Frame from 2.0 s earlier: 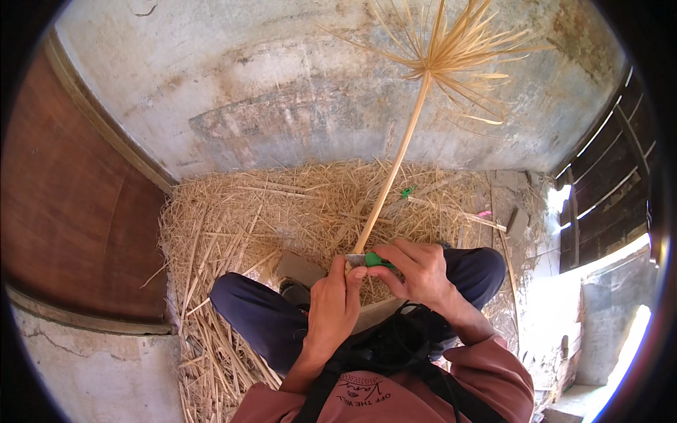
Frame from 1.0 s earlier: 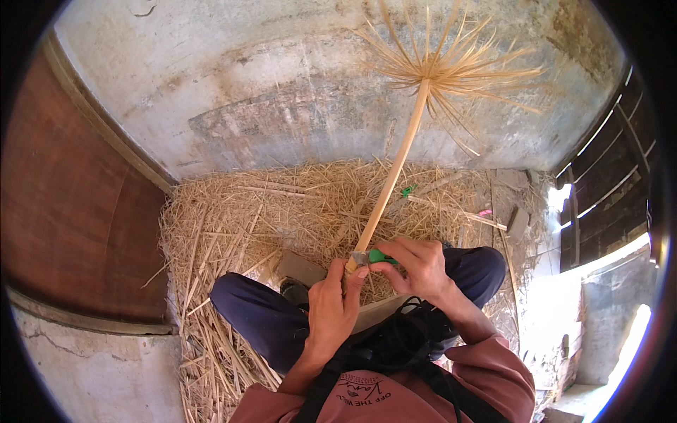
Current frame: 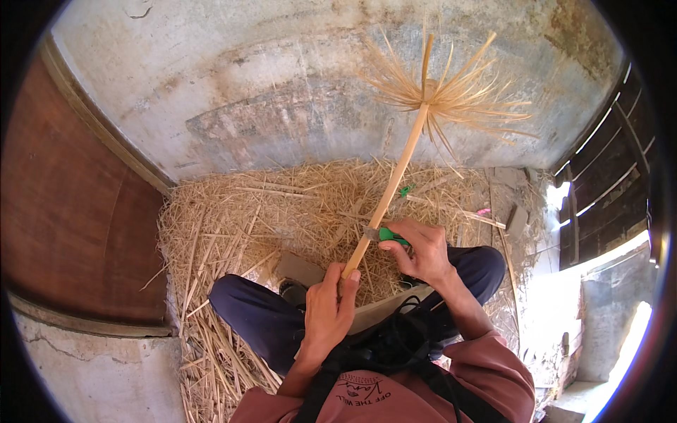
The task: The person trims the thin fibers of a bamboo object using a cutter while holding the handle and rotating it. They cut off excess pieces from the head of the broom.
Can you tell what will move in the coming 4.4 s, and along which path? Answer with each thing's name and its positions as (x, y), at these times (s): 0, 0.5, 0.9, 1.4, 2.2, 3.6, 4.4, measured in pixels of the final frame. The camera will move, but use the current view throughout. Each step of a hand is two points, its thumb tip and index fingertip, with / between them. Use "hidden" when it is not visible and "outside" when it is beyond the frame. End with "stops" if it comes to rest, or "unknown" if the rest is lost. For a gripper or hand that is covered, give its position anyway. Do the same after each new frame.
bamboo stick with frayed broom head: (404, 161) (405, 171) (402, 186) (401, 199) (395, 168) (383, 185) (370, 168)
green-handled cutter: (387, 235) (419, 189) (424, 190) (432, 183) (373, 255) (396, 200) (425, 228)
left hand: (356, 273)/(349, 275) (350, 284)/(345, 291) (352, 291)/(346, 300) (349, 294)/(340, 306) (345, 274)/(345, 291) (339, 292)/(333, 301) (336, 278)/(329, 282)
right hand: (380, 245)/(387, 229) (407, 201)/(413, 193) (415, 195)/(419, 187) (424, 184)/(427, 176) (368, 265)/(374, 249) (392, 203)/(397, 193) (408, 229)/(407, 218)

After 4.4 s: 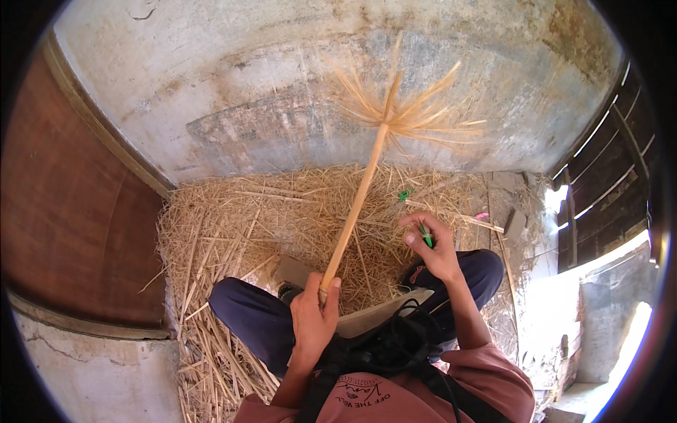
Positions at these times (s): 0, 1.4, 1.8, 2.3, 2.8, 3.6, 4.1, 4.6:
bamboo stick with frayed broom head: (369, 172) (367, 201) (372, 209) (315, 180) (368, 160) (397, 159) stops
green-handled cutter: (424, 232) (463, 187) (496, 174) (494, 182) (413, 225) (390, 230) (385, 242) (387, 236)
left hand: (336, 281)/(329, 286) (314, 284)/(305, 289) (310, 287)/(303, 291) (292, 272)/(298, 283) (325, 258)/(340, 276) (351, 271)/(347, 278) stops
right hand: (407, 232)/(406, 222) (448, 191)/(452, 191) (480, 177)/(481, 177) (488, 190)/(484, 171) (407, 238)/(411, 222) (382, 243)/(389, 225) (379, 253)/(387, 234) (381, 247)/(388, 228)

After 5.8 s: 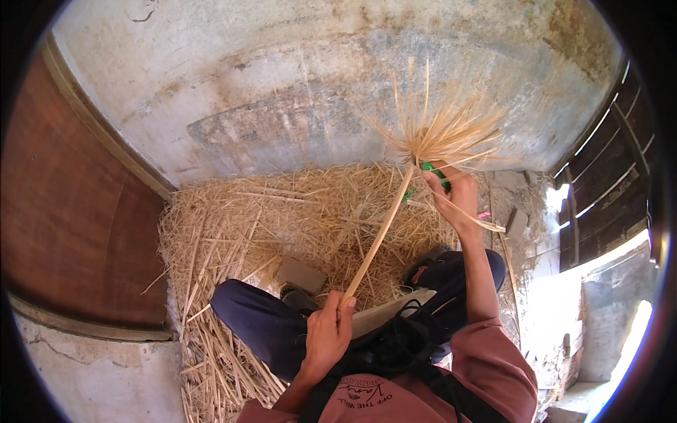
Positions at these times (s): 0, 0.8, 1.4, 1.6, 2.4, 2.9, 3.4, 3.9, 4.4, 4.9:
bamboo stick with frayed broom head: (398, 201) (361, 168) (389, 175) (360, 174) (319, 161) (405, 176) (403, 167) (406, 159) (403, 159) (399, 184)
green-handled cutter: (431, 169) (411, 262) (427, 161) (444, 172) (463, 204) (416, 209) (405, 220) (382, 254) (381, 252) (413, 217)
left hand: (350, 299)/(345, 304) (335, 275)/(327, 277) (343, 281)/(333, 281) (321, 278)/(314, 279) (304, 239)/(320, 262) (355, 267)/(373, 286) (364, 260)/(372, 255) (368, 260)/(367, 261) (365, 259)/(363, 264) (362, 276)/(364, 286)
right hand: (426, 175)/(429, 168) (396, 262)/(395, 250) (409, 169)/(417, 157) (427, 175)/(430, 172) (445, 201)/(443, 189) (382, 217)/(376, 209) (393, 232)/(397, 213) (377, 267)/(386, 245) (381, 257)/(389, 239) (406, 227)/(414, 214)

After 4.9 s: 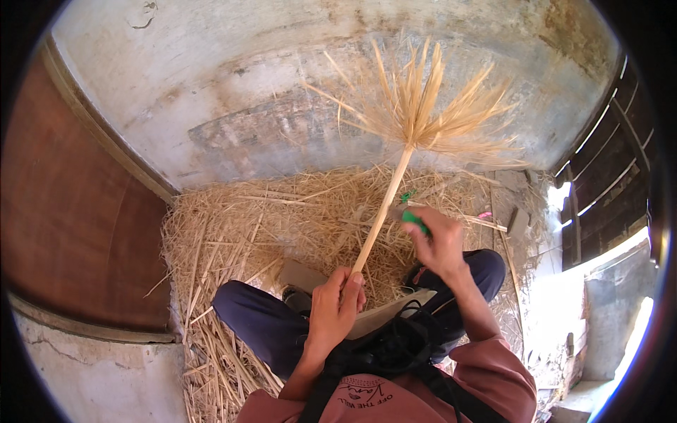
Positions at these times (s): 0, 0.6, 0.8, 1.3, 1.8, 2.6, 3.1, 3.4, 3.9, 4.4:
bamboo stick with frayed broom head: (395, 184) (393, 175) (394, 177) (406, 207) (378, 182) (383, 175) (383, 177) (381, 177) (371, 205) (378, 181)
green-handled cutter: (409, 217) (375, 253) (383, 243) (389, 244) (395, 245) (367, 255) (368, 255) (367, 253) (409, 203) (362, 257)
left hand: (359, 276)/(362, 285) (359, 265)/(358, 269) (359, 267)/(358, 272) (358, 290)/(357, 300) (357, 269)/(355, 270) (351, 267)/(350, 262) (349, 271)/(348, 265) (347, 269)/(349, 263) (344, 284)/(349, 281) (348, 272)/(348, 263)
right hand: (402, 227)/(410, 214) (371, 264)/(378, 245) (376, 256)/(384, 238) (435, 197)/(441, 187) (387, 253)/(391, 239) (363, 265)/(371, 249) (364, 265)/(372, 249) (362, 263)/(371, 247) (401, 212)/(406, 203) (360, 267)/(366, 250)

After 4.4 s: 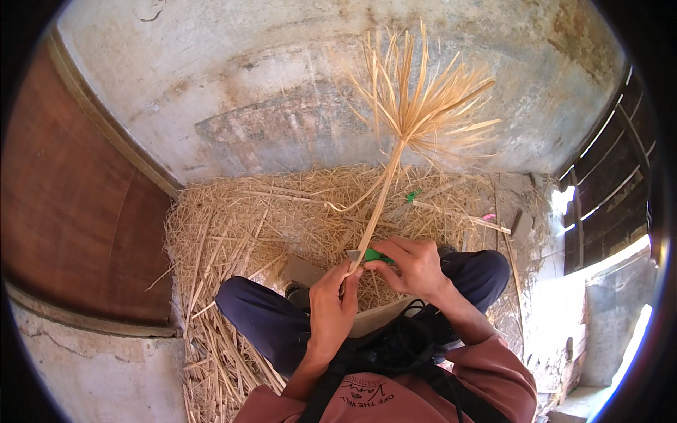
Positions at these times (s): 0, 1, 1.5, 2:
bamboo stick with frayed broom head: (388, 180) (384, 209) (381, 209) (413, 169)
green-handled cutter: (370, 255) (409, 191) (411, 187) (474, 187)
left hand: (356, 269)/(355, 260) (352, 283)/(353, 276) (349, 285)/(352, 281) (367, 202)/(358, 208)
right hand: (368, 265)/(374, 248) (399, 206)/(404, 195) (408, 193)/(412, 180) (464, 196)/(468, 169)

